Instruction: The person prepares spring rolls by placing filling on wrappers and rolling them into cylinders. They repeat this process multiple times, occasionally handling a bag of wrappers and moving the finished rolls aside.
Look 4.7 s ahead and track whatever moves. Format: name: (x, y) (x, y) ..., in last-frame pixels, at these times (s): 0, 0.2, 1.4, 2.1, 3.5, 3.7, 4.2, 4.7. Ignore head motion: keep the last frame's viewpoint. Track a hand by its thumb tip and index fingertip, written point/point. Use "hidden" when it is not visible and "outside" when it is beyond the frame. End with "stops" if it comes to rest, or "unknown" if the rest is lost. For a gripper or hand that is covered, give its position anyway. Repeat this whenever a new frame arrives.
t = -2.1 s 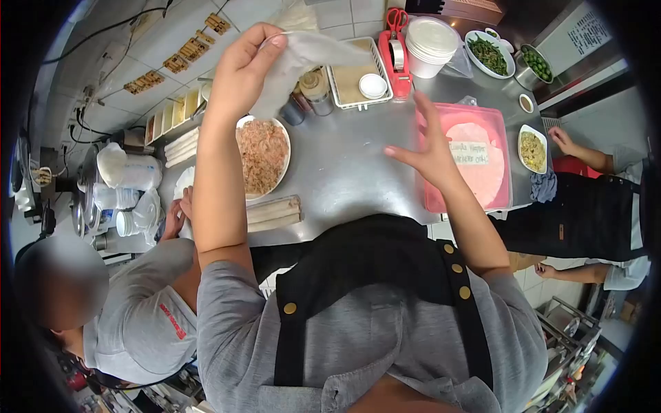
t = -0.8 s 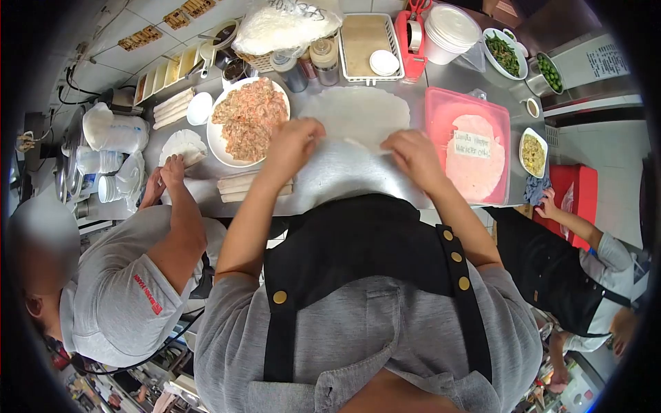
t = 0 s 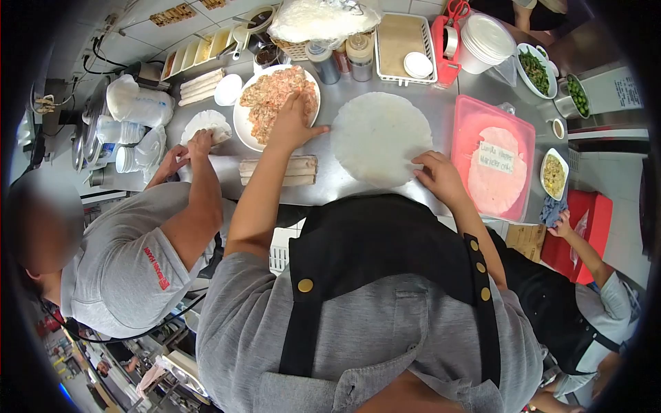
portion of minced meat filling: hidden hidden (352, 132) (394, 151) (396, 150) (399, 149) (407, 152) (411, 154)
left hand: (323, 132)/(298, 93) (297, 138)/(269, 104) (350, 134)/(361, 123) (390, 156)/(393, 142) (387, 161)/(394, 145) (390, 155)/(394, 142) (404, 158)/(406, 145) (403, 161)/(407, 151)
right hand: (417, 173)/(416, 163) (421, 174)/(420, 164) (420, 159)/(421, 149) (400, 162)/(403, 141) (402, 161)/(402, 146) (408, 158)/(410, 146) (413, 160)/(416, 147) (422, 160)/(421, 152)

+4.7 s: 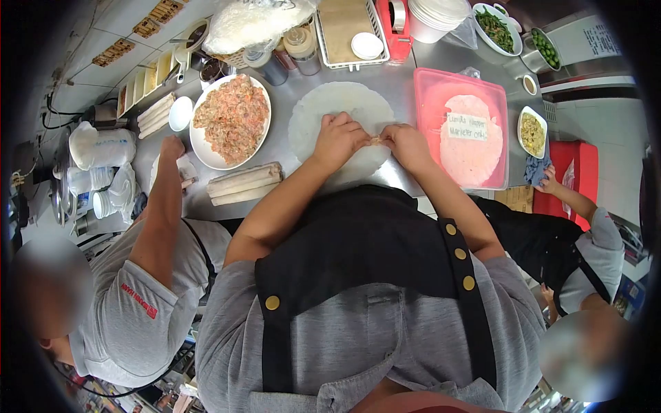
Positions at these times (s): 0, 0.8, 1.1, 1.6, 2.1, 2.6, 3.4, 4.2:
portion of minced meat filling: (374, 140) (358, 139) (358, 139) (358, 139) (340, 136) (328, 131) (332, 139) (326, 139)
left hand: (366, 149)/(369, 139) (258, 156)/(229, 132) (249, 159)/(235, 139) (256, 157)/(247, 149) (330, 142)/(334, 134) (319, 145)/(318, 123) (326, 147)/(326, 136) (316, 148)/(320, 132)
right hand: (386, 144)/(384, 136) (387, 142)/(389, 129) (390, 142)/(392, 131) (381, 140)/(384, 130) (340, 148)/(342, 133) (333, 148)/(334, 128) (334, 141)/(337, 133) (328, 147)/(327, 134)

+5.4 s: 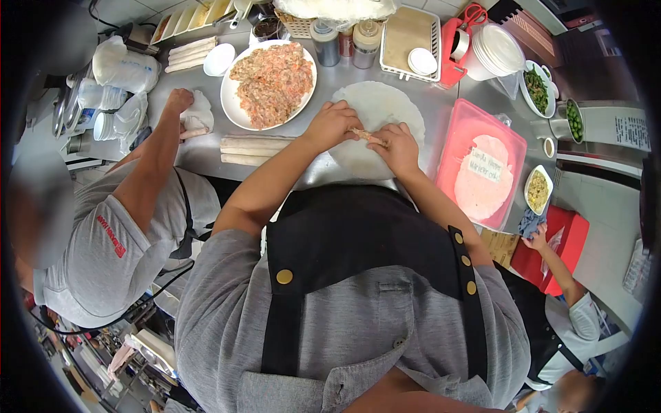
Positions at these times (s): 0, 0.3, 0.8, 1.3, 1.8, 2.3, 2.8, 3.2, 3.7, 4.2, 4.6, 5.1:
portion of minced meat filling: (368, 137) (369, 137) (358, 131) (366, 135) (357, 130) (351, 129) (365, 135) (359, 133) (366, 136) (366, 136) (384, 143) (386, 145)
left hand: (355, 144)/(362, 129) (352, 140)/(356, 129) (337, 134)/(347, 110) (289, 124)/(290, 113) (341, 122)/(343, 117) (331, 128)/(338, 115) (333, 128)/(334, 122) (339, 131)/(337, 126) (328, 130)/(333, 112) (268, 129)/(267, 125) (389, 145)/(392, 140) (392, 156)/(397, 143)
right hand: (369, 148)/(374, 135) (365, 143)/(369, 133) (359, 142)/(363, 121) (383, 140)/(385, 129) (358, 134)/(362, 127) (347, 134)/(350, 126) (374, 144)/(378, 130) (356, 136)/(360, 131) (358, 141)/(363, 122) (435, 138)/(442, 131) (406, 155)/(412, 144) (400, 159)/(402, 147)

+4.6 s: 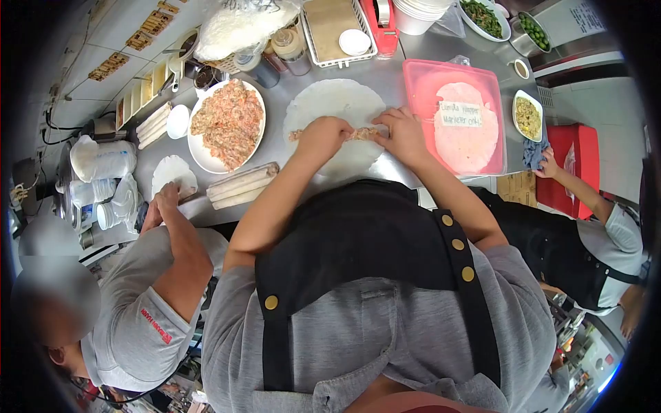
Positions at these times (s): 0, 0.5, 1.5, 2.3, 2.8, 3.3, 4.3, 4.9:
portion of minced meat filling: (352, 134) (356, 135) (359, 136) (343, 133) (340, 134) (339, 136) (339, 134) (329, 135)
left hand: (352, 136)/(354, 130) (362, 145)/(362, 131) (359, 132)/(354, 128) (343, 146)/(344, 133) (320, 144)/(315, 137) (313, 153)/(316, 134) (296, 148)/(296, 129) (317, 163)/(312, 135)
right hand: (374, 138)/(376, 125) (371, 144)/(369, 131) (376, 146)/(374, 130) (353, 141)/(354, 135) (361, 146)/(363, 132) (374, 143)/(371, 126) (381, 144)/(382, 135) (351, 144)/(354, 135)

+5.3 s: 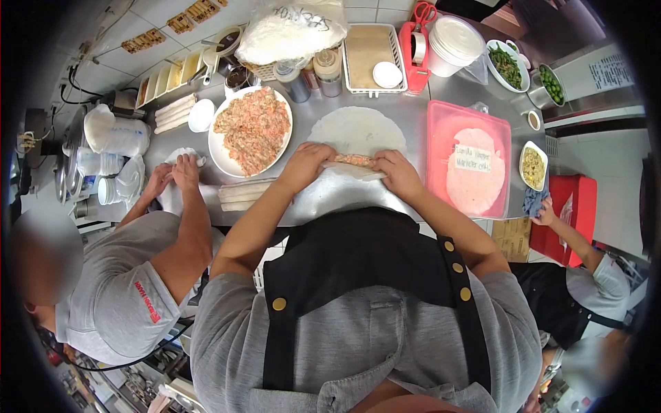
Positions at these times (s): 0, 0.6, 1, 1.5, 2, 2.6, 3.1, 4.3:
round white spring roll wrapper: (357, 141) (362, 136) (353, 136) (356, 137) (352, 141) (353, 141) (350, 143) (343, 140)
left hand: (325, 166)/(329, 159) (333, 140)/(336, 126) (383, 155)/(386, 139) (389, 181)/(388, 156) (384, 172)/(378, 155) (366, 164)/(351, 151) (342, 165)/(330, 149) (350, 164)/(351, 153)
right hand: (381, 176)/(374, 167) (389, 130)/(386, 115) (364, 109)/(360, 104) (363, 105)/(360, 104) (358, 120)/(351, 118) (354, 127)/(348, 116) (354, 128)/(351, 116) (358, 166)/(361, 155)

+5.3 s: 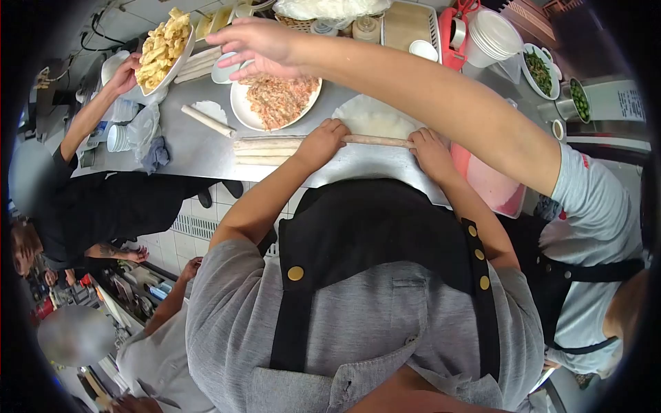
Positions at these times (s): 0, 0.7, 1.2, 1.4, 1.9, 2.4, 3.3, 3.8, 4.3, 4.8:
round white spring roll wrapper: (376, 126) (383, 123) (379, 125) (380, 121) (383, 119) (383, 115) (385, 113) (383, 110) (376, 108) (382, 112)
left hand: (343, 146)/(347, 135) (372, 155)/(377, 139) (365, 146)/(376, 135) (365, 142)/(376, 130) (371, 135)/(376, 123) (378, 133)/(383, 123) (375, 122)/(379, 114) (374, 117)/(378, 109) (355, 116)/(362, 104) (260, 37)/(251, 34)
right hand: (412, 150)/(412, 140) (390, 155)/(385, 146) (389, 141)/(388, 135) (390, 145)/(388, 133) (393, 139)/(390, 127) (395, 133)/(390, 122) (402, 129)/(397, 115) (387, 124)/(383, 115) (383, 121)/(383, 107) (376, 118)/(370, 105)

